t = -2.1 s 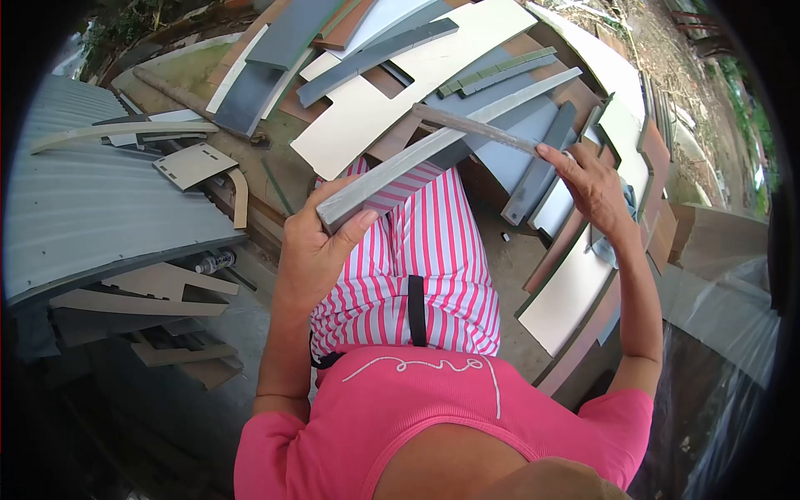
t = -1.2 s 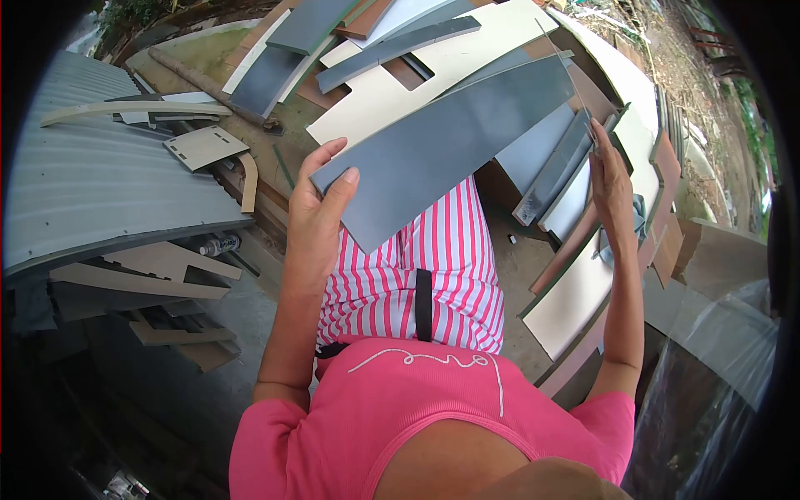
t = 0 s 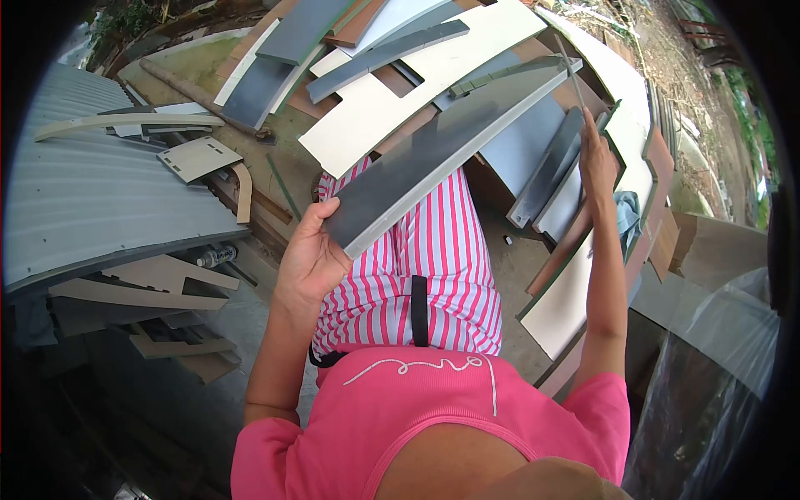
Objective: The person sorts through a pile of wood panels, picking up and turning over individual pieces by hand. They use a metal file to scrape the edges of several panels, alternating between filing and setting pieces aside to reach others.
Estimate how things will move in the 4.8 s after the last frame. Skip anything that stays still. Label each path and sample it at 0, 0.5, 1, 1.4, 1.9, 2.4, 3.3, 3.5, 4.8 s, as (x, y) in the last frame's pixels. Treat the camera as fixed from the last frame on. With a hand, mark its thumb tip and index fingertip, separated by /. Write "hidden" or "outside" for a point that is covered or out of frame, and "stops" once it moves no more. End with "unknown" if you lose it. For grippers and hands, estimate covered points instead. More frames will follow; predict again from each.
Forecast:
metal file: (572, 77) (597, 109) (599, 100) (577, 106) (602, 109) (547, 119) (651, 147) (626, 135) (515, 121)
dark gray rectangular panel: (448, 147) (488, 159) (485, 185) (465, 193) (503, 142) (522, 140) stops
narrow gray strip: (385, 52) (385, 52) (385, 52) (385, 52) (385, 52) (385, 52) (546, 155) (552, 171) (552, 171)
cream notched panel: (422, 85) (422, 85) (422, 85) (422, 85) (422, 85) (422, 85) (422, 85) (422, 85) (435, 116)
left hand: (328, 204)/(360, 195) (385, 203)/(397, 178) (360, 239)/(375, 215) (344, 244)/(359, 220) (425, 189)/(425, 170) (345, 139)/(347, 129) (523, 189)/(509, 171) (517, 199)/(503, 168) (375, 196)/(378, 156)
right hand: (583, 141)/(582, 112) (596, 156)/(604, 131) (599, 155)/(607, 132) (583, 163)/(588, 137) (597, 163)/(606, 137) (568, 174)/(569, 148) (629, 199)/(641, 182) (612, 196)/(623, 175) (538, 194)/(541, 165)

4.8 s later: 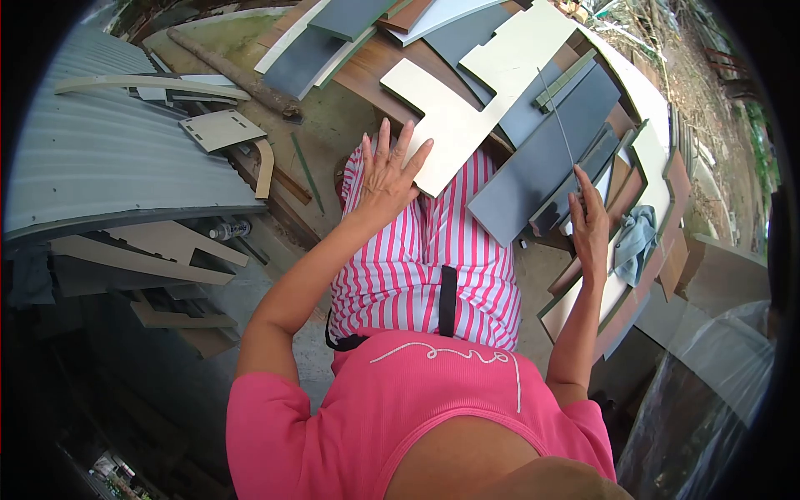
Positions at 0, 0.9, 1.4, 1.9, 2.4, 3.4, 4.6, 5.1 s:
metal file: (559, 125) (512, 75) (538, 32) outside outside (588, 37) (499, 87) (421, 168)
cream notched panel: (481, 110) (481, 72) (491, 49) (482, 45) (475, 42) (500, 78) (473, 114) (488, 94)
left hand: (415, 180)/(427, 140) (427, 157)/(421, 114) (422, 146)/(410, 99) (410, 129)/(389, 89) (407, 123)/(382, 89) (427, 171)/(428, 129) (385, 155)/(387, 143) (416, 161)/(411, 139)
right hand: (573, 196)/(578, 169) (549, 149)/(546, 117) (574, 94)/(569, 65) (579, 43)/(577, 23) (582, 47)/(580, 26) (600, 101)/(604, 75) (546, 165)/(538, 127) (529, 242)/(489, 199)

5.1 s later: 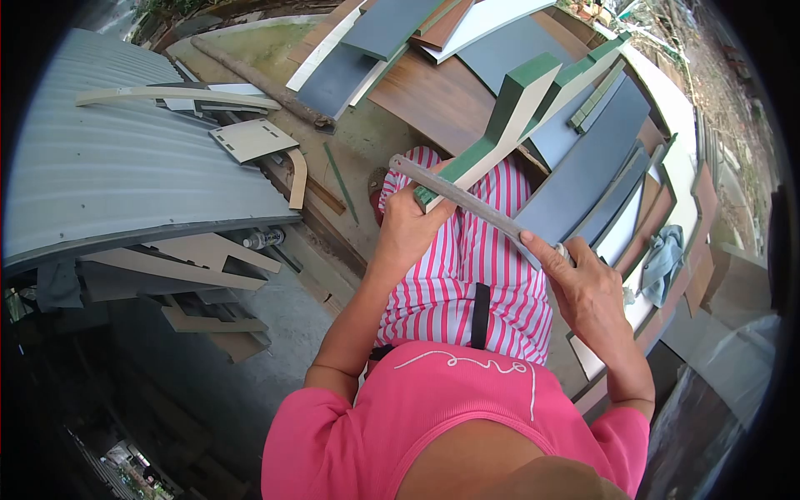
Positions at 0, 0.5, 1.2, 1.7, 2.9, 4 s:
metal file: (462, 200) (562, 147) (604, 109) (565, 148) (613, 96) (641, 62)
cream notched panel: (525, 119) (550, 118) (548, 125) (550, 127) (561, 134) (573, 117)
left hand: (458, 194)/(452, 170) (488, 198)/(478, 168) (481, 196)/(469, 170) (479, 196)/(467, 170) (478, 201)/(469, 173) (460, 199)/(447, 171)
right hand: (562, 273)/(528, 235) (654, 249)/(631, 192) (655, 185)/(635, 158) (610, 214)/(596, 178) (656, 156)/(649, 130) (665, 103)/(661, 88)

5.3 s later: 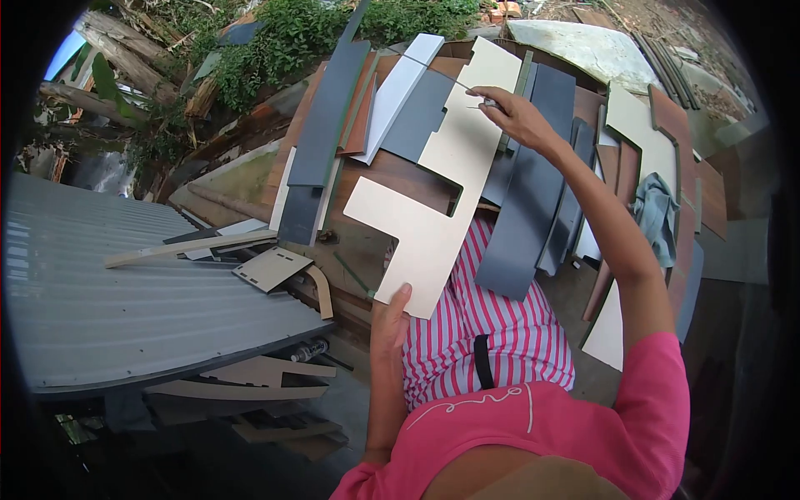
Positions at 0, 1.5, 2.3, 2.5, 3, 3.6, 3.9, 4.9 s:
metal file: (481, 105) (500, 80) (608, 146) (554, 132) (413, 207) (560, 53) (544, 78) (405, 280)
long gray notched panel: (328, 100) (329, 103) (390, 166) (392, 176) (407, 194) (409, 191) (414, 205) (429, 224)
left hand: (406, 285)/(404, 265) (302, 159)/(317, 155) (298, 243)/(297, 228) (325, 265)/(316, 249) (348, 294)/(336, 280) (336, 303)/(326, 288) (326, 293)/(307, 270) (365, 314)/(381, 309)
right hand: (484, 103)/(475, 83) (503, 94)/(505, 78) (620, 206)/(612, 189) (588, 207)/(588, 171) (525, 228)/(477, 210) (585, 80)/(576, 66) (564, 104)/(560, 87) (488, 291)/(453, 283)

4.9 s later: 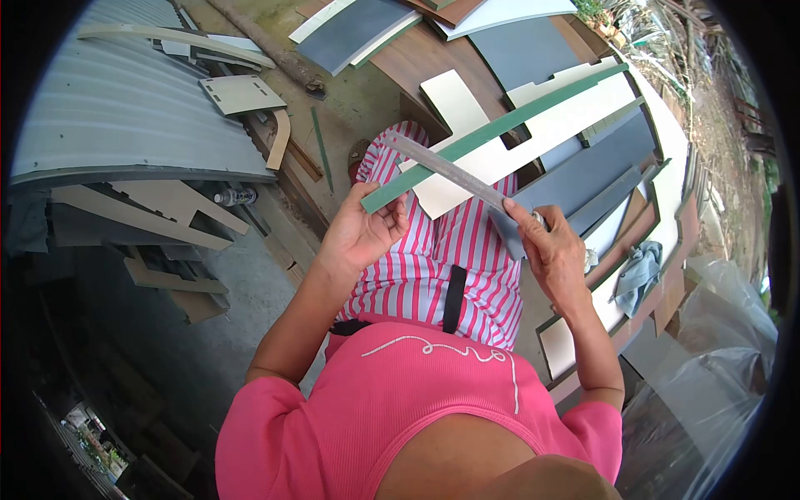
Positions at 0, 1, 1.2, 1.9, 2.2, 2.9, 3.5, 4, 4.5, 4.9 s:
metal file: (448, 169) (592, 118) (599, 103) (640, 89) (638, 85) (626, 70) (615, 81) (669, 120) (641, 137) (633, 137)
long gray notched panel: (488, 132) (485, 118) (486, 117) (497, 116) (492, 113) (494, 118) (493, 121) (504, 133) (536, 137) (528, 143)
left hand: (372, 181)/(394, 184) (365, 181)/(383, 184) (368, 185)/(386, 187) (360, 188)/(381, 192) (350, 185)/(373, 189) (336, 175)/(371, 189) (342, 182)/(373, 194) (358, 185)/(381, 192) (443, 162)/(433, 138) (592, 491)/(643, 473)
right hand: (524, 234)/(508, 205) (614, 156)/(605, 144) (619, 151)/(610, 139) (653, 126)/(652, 113) (652, 125)/(646, 107) (644, 118)/(642, 97) (634, 127)/(633, 105) (656, 149)/(667, 148) (636, 173)/(645, 161) (628, 172)/(635, 161)

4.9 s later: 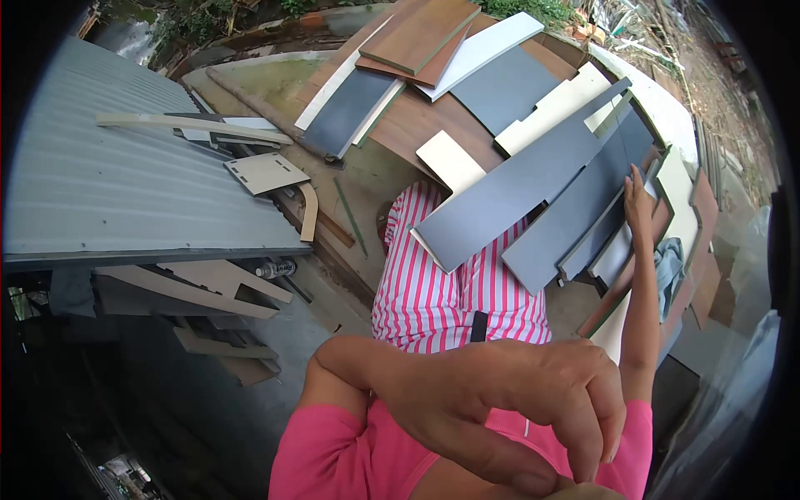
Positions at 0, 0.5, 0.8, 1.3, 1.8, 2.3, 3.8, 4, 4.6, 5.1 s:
metal file: (624, 140) (621, 139) (619, 139) (621, 134) (620, 134) (620, 133) (615, 142) (581, 171) (565, 168) (605, 126)
brown wood-grain panel: (419, 31) (419, 31) (419, 31) (425, 30) (422, 47) (441, 32) (511, 155) (505, 148) (470, 143) (464, 127)
left hand: (527, 491)/(579, 481) (569, 440)/(592, 415) (490, 109)/(443, 49) (426, 73)/(386, 38) (437, 117)/(408, 64) (431, 58)/(430, 34) (477, 189)/(460, 165) (471, 183)/(456, 168) (420, 151)/(413, 135) (450, 84)/(440, 78)
right hand: (627, 178)/(632, 164) (625, 178)/(631, 161) (627, 177)/(632, 161) (626, 178)/(633, 163) (625, 178)/(632, 165) (625, 180)/(635, 166) (630, 200)/(628, 177) (596, 209)/(590, 191) (578, 218)/(574, 198) (603, 199)/(615, 167)

